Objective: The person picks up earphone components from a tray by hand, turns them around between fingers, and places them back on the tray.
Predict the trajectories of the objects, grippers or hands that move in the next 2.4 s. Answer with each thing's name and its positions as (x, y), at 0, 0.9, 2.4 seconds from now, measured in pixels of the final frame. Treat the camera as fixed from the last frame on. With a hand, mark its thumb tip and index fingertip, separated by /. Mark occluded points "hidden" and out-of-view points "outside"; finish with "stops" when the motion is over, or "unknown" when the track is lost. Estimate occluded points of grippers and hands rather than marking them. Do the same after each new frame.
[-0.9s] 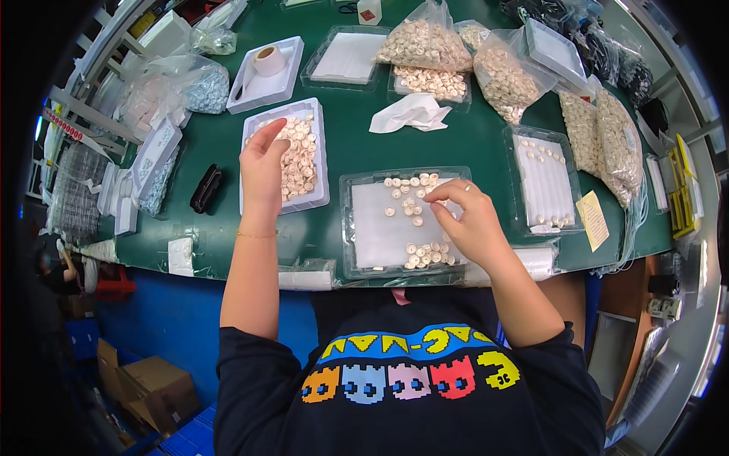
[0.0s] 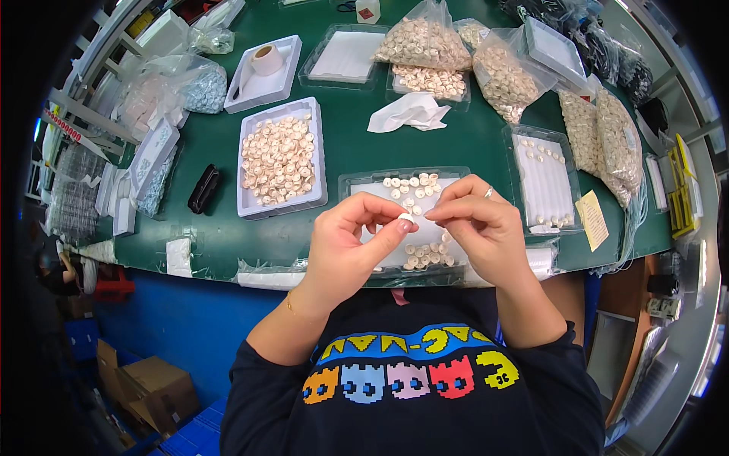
small white earphone shell: (407, 220) (400, 250) hidden
small white earphone shell: hidden (452, 241) (419, 193)
left hand: (404, 227)/(402, 220) (398, 248)/(413, 248) (324, 150)/(324, 135)
right hand: (443, 220)/(433, 208) (454, 239)/(450, 219) (433, 202)/(427, 195)

